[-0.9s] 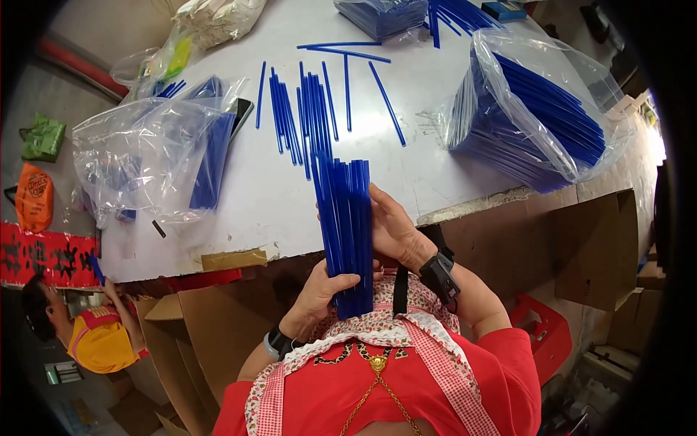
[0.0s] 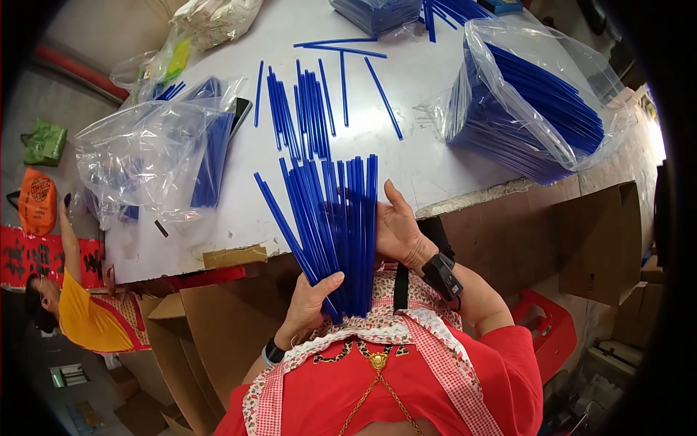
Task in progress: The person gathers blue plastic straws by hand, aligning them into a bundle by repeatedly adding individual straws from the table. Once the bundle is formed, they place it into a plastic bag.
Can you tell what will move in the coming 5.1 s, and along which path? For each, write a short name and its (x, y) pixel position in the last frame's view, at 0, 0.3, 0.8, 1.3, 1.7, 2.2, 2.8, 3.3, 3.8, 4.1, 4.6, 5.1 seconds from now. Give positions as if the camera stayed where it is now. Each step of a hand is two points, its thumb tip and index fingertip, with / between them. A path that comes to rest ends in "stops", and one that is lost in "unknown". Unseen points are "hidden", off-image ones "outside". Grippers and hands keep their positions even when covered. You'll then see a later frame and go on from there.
bundle of blue plastic straws: (333, 237) (333, 236) (335, 235) (337, 235) (341, 233) (340, 234) (341, 235) (318, 218) (335, 202) (334, 228) (335, 236) (339, 234)
left hand: (342, 274)/(344, 259) (338, 273)/(342, 259) (337, 273)/(340, 258) (339, 275)/(342, 261) (349, 266)/(354, 254) (345, 268)/(339, 243) (340, 274)/(337, 251) (333, 276)/(340, 254) (331, 251)/(339, 230) (360, 275)/(363, 260) (350, 282)/(354, 264) (350, 282)/(352, 264)

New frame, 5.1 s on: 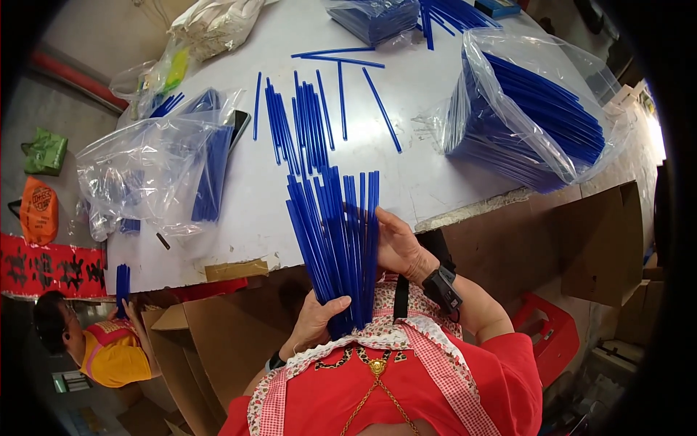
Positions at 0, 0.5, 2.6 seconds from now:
right hand: (377, 205)/(345, 207) (375, 211)/(343, 210) (354, 223)/(335, 216)

